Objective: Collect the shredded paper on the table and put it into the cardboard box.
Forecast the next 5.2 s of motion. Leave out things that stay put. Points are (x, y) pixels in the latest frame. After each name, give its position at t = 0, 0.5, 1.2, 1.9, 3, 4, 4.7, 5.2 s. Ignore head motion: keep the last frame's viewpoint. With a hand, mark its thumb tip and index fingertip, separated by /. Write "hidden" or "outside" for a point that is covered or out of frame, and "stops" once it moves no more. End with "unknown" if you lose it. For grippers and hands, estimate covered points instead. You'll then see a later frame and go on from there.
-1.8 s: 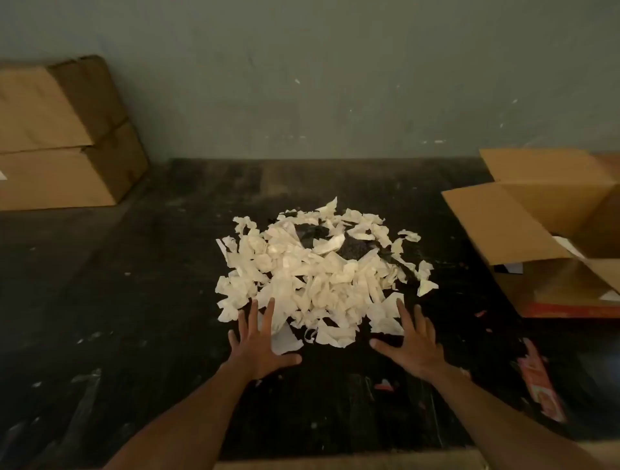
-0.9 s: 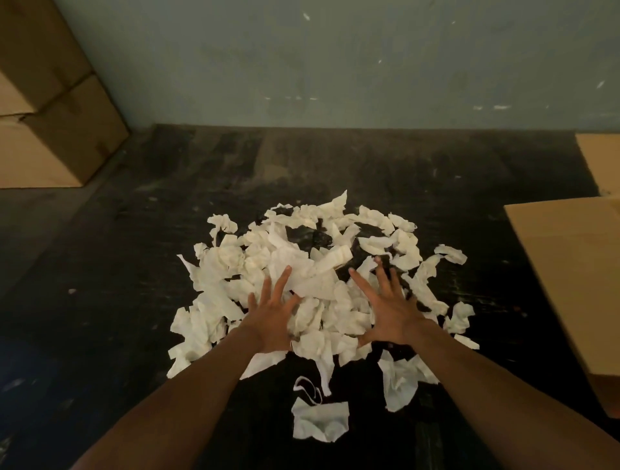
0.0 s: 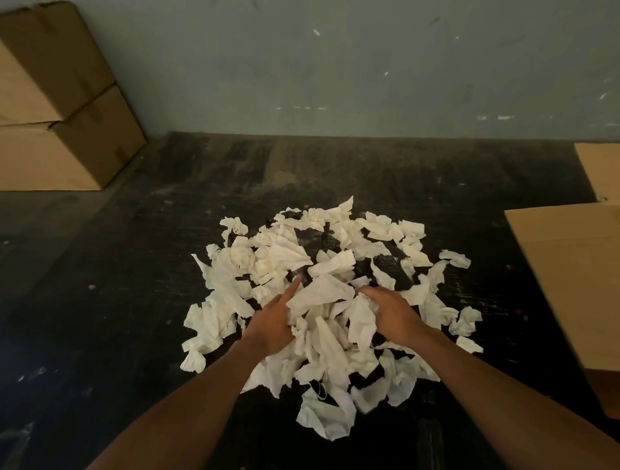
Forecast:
bunch of shredded paper: (329, 325) (335, 325) (331, 326) (324, 277) outside outside outside outside
left hand: (302, 326)/(302, 277) (335, 341)/(298, 284) (307, 336)/(307, 301) (275, 285)/(275, 250) (546, 204)/(529, 183) outside outside outside/(612, 270)
right hand: (356, 317)/(349, 299) (343, 348)/(346, 298) (353, 337)/(344, 311) (359, 299)/(357, 279) outside outside outside outside

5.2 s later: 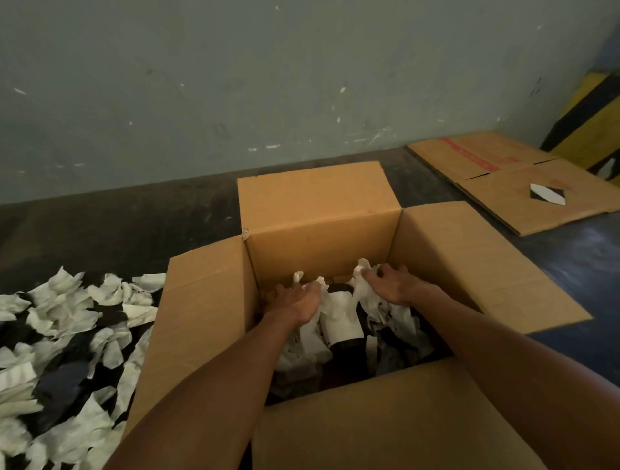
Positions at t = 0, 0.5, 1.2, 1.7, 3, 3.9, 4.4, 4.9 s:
bunch of shredded paper: (363, 305) (359, 301) (370, 315) (363, 320) hidden hidden hidden hidden
bunch of shredded paper: hidden hidden hidden hidden outside outside (2, 384) outside
left hand: (313, 284)/(297, 285) (318, 308)/(315, 290) (312, 365)/(299, 365) (312, 314)/(308, 318) outside outside (3, 409)/(9, 364) outside
right hand: (362, 272)/(381, 267) (365, 283)/(357, 270) (402, 336)/(398, 331) (377, 293)/(380, 284) outside (18, 429)/(52, 342) (70, 389)/(58, 362) (62, 397)/(56, 375)

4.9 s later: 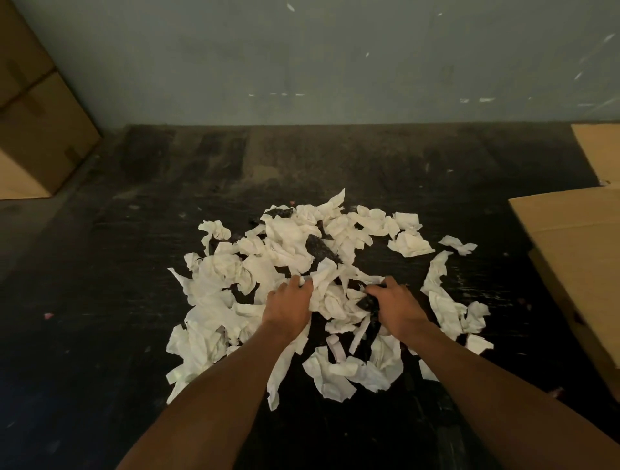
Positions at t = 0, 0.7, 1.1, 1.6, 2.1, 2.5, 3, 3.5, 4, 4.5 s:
bunch of shredded paper: (339, 296) (362, 248) (466, 237) outside outside outside outside outside outside outside
left hand: (305, 308)/(306, 280) (307, 258)/(302, 216) (374, 227)/(363, 185) outside outside outside outside outside/(619, 243) outside outside
right hand: (381, 308)/(363, 287) (428, 259)/(417, 236) (597, 245)/(582, 235) outside outside outside outside outside outside outside

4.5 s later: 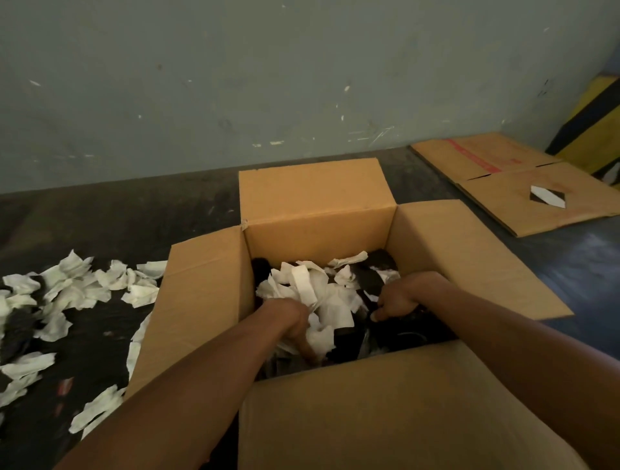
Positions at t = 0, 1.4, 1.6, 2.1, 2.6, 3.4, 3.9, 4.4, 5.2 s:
bunch of shredded paper: (325, 300) (285, 325) stops
bunch of shredded paper: hidden outside outside outside outside (9, 341) outside outside outside
left hand: (319, 359)/(300, 325) (199, 270)/(192, 236) (7, 349)/(8, 300) outside outside outside outside outside outside
right hand: (368, 316)/(383, 307) (256, 248)/(272, 218) (94, 297)/(127, 254) (17, 467)/(78, 391) (33, 387)/(69, 349) (87, 274)/(131, 260) outside/(36, 302) (21, 323)/(87, 313) outside

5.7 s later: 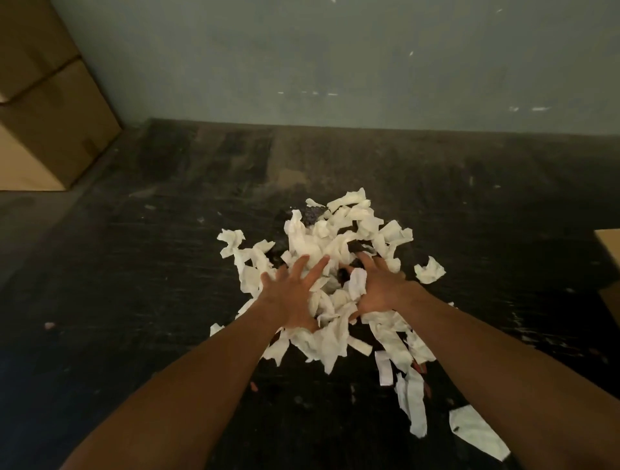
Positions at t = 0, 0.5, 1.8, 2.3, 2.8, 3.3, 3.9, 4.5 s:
bunch of shredded paper: (334, 296) (335, 300) (515, 338) hidden hidden outside outside outside
left hand: (317, 327)/(327, 256) (316, 302)/(318, 271) (328, 281)/(313, 246) outside outside outside outside outside
right hand: (347, 320)/(339, 265) (345, 304)/(340, 282) outside outside unknown

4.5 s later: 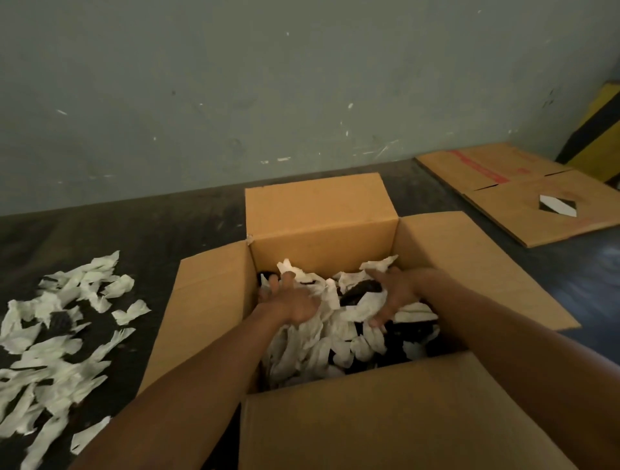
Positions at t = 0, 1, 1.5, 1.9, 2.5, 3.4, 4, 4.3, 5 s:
bunch of shredded paper: (341, 310) (332, 314) (332, 315) (332, 314) (266, 351) hidden hidden hidden hidden
bunch of shredded paper: (58, 339) (58, 339) (58, 339) (58, 339) (58, 339) (58, 339) (36, 348) (76, 343) (42, 357)
left hand: (320, 296)/(310, 292) (334, 334)/(320, 299) (330, 368)/(321, 345) (325, 367)/(319, 365) (129, 295)/(139, 269) outside outside outside outside
right hand: (366, 324)/(366, 268) (352, 316)/(348, 286) (377, 354)/(363, 323) (383, 361)/(382, 356) (188, 269)/(206, 240) outside/(54, 408) (25, 336)/(57, 319) (85, 280)/(114, 267) (33, 278)/(52, 294)

